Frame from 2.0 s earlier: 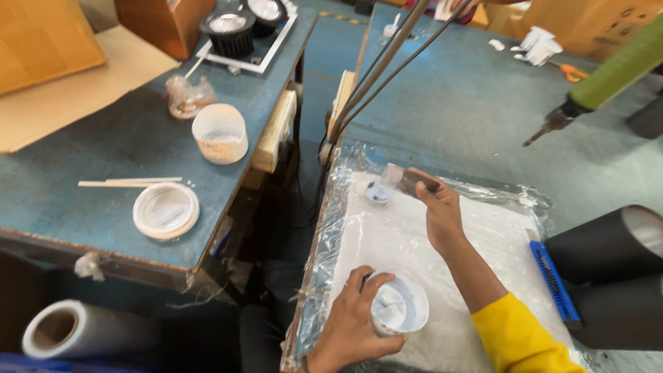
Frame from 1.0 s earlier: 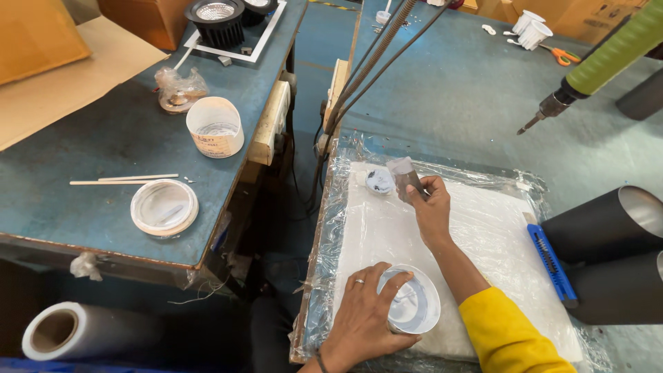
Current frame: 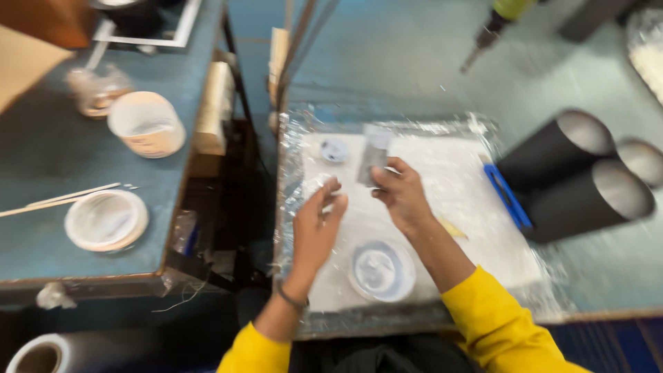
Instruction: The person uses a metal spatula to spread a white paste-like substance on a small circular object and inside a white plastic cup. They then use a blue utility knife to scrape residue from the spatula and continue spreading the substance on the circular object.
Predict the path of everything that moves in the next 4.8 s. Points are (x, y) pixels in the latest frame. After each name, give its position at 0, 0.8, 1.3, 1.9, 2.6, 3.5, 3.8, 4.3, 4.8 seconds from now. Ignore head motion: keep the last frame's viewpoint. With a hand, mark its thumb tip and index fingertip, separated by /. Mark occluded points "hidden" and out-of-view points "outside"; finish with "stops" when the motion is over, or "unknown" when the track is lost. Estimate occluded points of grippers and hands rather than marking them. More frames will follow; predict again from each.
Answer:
flat metal spatula: (374, 155) (376, 232) (371, 234) (363, 238) (365, 236) (381, 239) stops
blue utility knife: (507, 195) (487, 204) (455, 245) (467, 231) (461, 232) (446, 258) (425, 272) stops
left hand: (345, 202)/(339, 187) (367, 241)/(375, 247) (362, 243)/(371, 244) (356, 246)/(363, 247) (360, 245)/(367, 247) (376, 256)/(372, 260) (376, 263)/(375, 246) (374, 262)/(375, 246) (371, 261)/(372, 244)
right hand: (377, 173)/(380, 166) (472, 198)/(476, 168) (446, 234)/(426, 221) (455, 245)/(440, 221) (463, 244)/(442, 243) (447, 271)/(431, 242) (435, 287)/(413, 261) (430, 283)/(409, 257) (429, 285)/(407, 261)

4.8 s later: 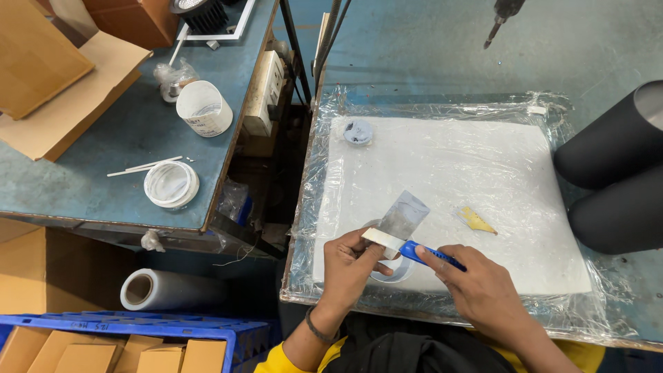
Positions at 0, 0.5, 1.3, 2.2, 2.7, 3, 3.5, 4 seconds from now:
flat metal spatula: (399, 222) (397, 224) (384, 226) (371, 212) (374, 215) (375, 224) (377, 235) (380, 235)
blue utility knife: (421, 253) (423, 248) (428, 247) (423, 231) (428, 236) (430, 242) (433, 249) (438, 239)
left hand: (382, 242)/(387, 226) (380, 243)/(385, 227) (366, 236)/(371, 222) (349, 215)/(360, 201) (352, 218)/(363, 203) (352, 222)/(366, 210) (354, 229)/(371, 218) (356, 230)/(375, 220)
right hand: (443, 275)/(418, 247) (445, 271)/(419, 237) (452, 269)/(423, 240) (455, 247)/(414, 224) (462, 253)/(422, 229) (466, 255)/(424, 235) (469, 257)/(424, 242) (471, 248)/(430, 232)

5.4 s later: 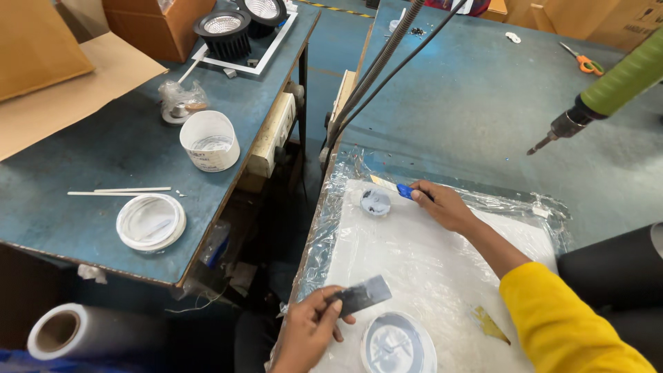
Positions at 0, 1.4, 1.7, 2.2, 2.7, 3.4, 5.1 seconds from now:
flat metal spatula: (358, 296) (373, 330) (370, 331) (370, 328) (370, 330) (372, 329) hidden
blue utility knife: (408, 192) (394, 189) (394, 187) (393, 186) (391, 185) (391, 183) (437, 175)
left hand: (339, 306)/(345, 290) (352, 339)/(352, 325) (349, 347)/(352, 333) (350, 334)/(350, 326) (350, 345)/(354, 330) (354, 341)/(353, 326) unknown
right hand: (413, 193)/(410, 193) (390, 181)/(395, 185) (389, 178)/(396, 183) (387, 177)/(392, 182) (386, 175)/(392, 182) (386, 172)/(391, 178) (423, 164)/(441, 184)

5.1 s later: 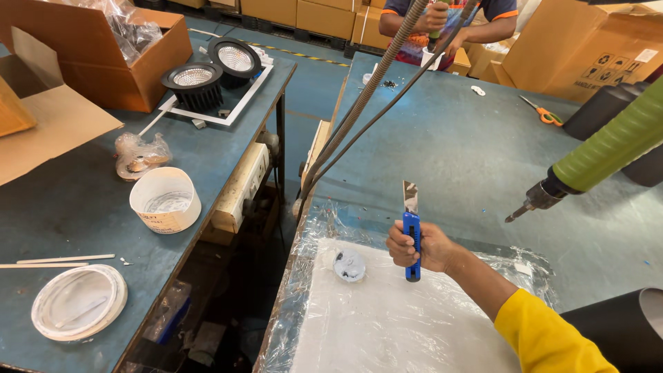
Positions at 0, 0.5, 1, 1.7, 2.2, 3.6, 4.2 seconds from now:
blue utility knife: (411, 232) (404, 229) (403, 242) (393, 247) (393, 236) (363, 225) (366, 220)
right hand: (397, 220)/(416, 242) (407, 207)/(395, 232) (401, 227)/(383, 227) (397, 249)/(382, 251) (399, 243)/(386, 226) (353, 216)/(361, 218) (358, 210)/(367, 213)

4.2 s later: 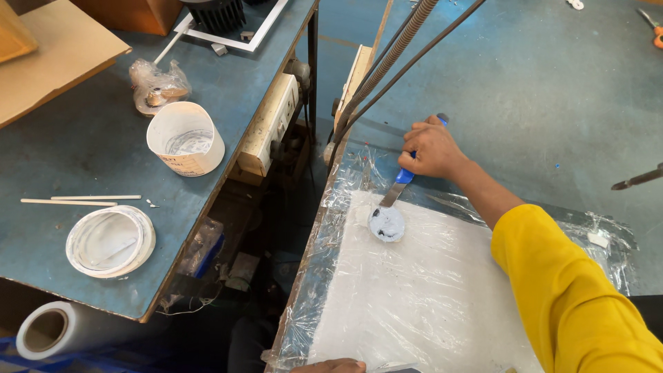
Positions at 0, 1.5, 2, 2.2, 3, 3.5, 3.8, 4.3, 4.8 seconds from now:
flat metal spatula: (387, 369) hidden (358, 335) (347, 316) (350, 372) (339, 369) (328, 355) (345, 322) (301, 227)
blue utility knife: (409, 169) (443, 147) (431, 135) (462, 146) outside outside outside outside outside
left hand: (360, 369)/(361, 356) (364, 343)/(371, 334) (337, 347)/(341, 327) (330, 337)/(334, 308) outside/(332, 359) outside/(322, 356) outside/(309, 345) (326, 341)/(324, 311) (278, 242)/(275, 222)
right hand: (401, 157)/(411, 161) (424, 136)/(431, 151) (432, 124)/(434, 125) (460, 165)/(462, 147) outside outside outside/(456, 368) outside outside

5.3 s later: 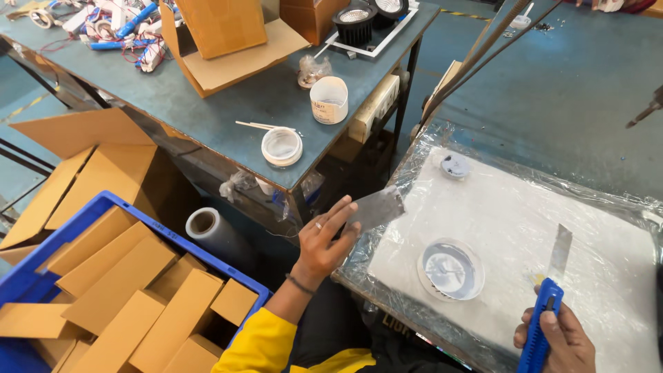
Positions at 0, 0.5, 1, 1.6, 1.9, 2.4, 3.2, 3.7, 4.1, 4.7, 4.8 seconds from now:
flat metal spatula: (373, 210) (387, 228) (395, 223) (418, 276) (433, 298) (421, 292) (418, 297) (415, 300) (414, 296) stops
blue utility knife: (546, 306) (537, 303) (516, 300) (494, 312) (518, 320) (513, 324) (513, 325) (494, 319) (487, 313) (494, 315) (494, 316)
left hand: (356, 220)/(353, 226) (368, 233)/(357, 246) (372, 233)/(371, 226) (393, 276)/(408, 271) (395, 290)/(419, 295) (392, 288)/(406, 288) (388, 291)/(403, 289) (401, 284)/(401, 281) (405, 279)/(402, 277) stops
right hand: (547, 314)/(540, 294) (541, 310)/(526, 293) (520, 301)/(510, 281) (500, 315)/(494, 290) (524, 335)/(516, 305) (506, 343)/(501, 300) (512, 329)/(496, 307) (490, 326)/(478, 305) (476, 319)/(462, 300) stops

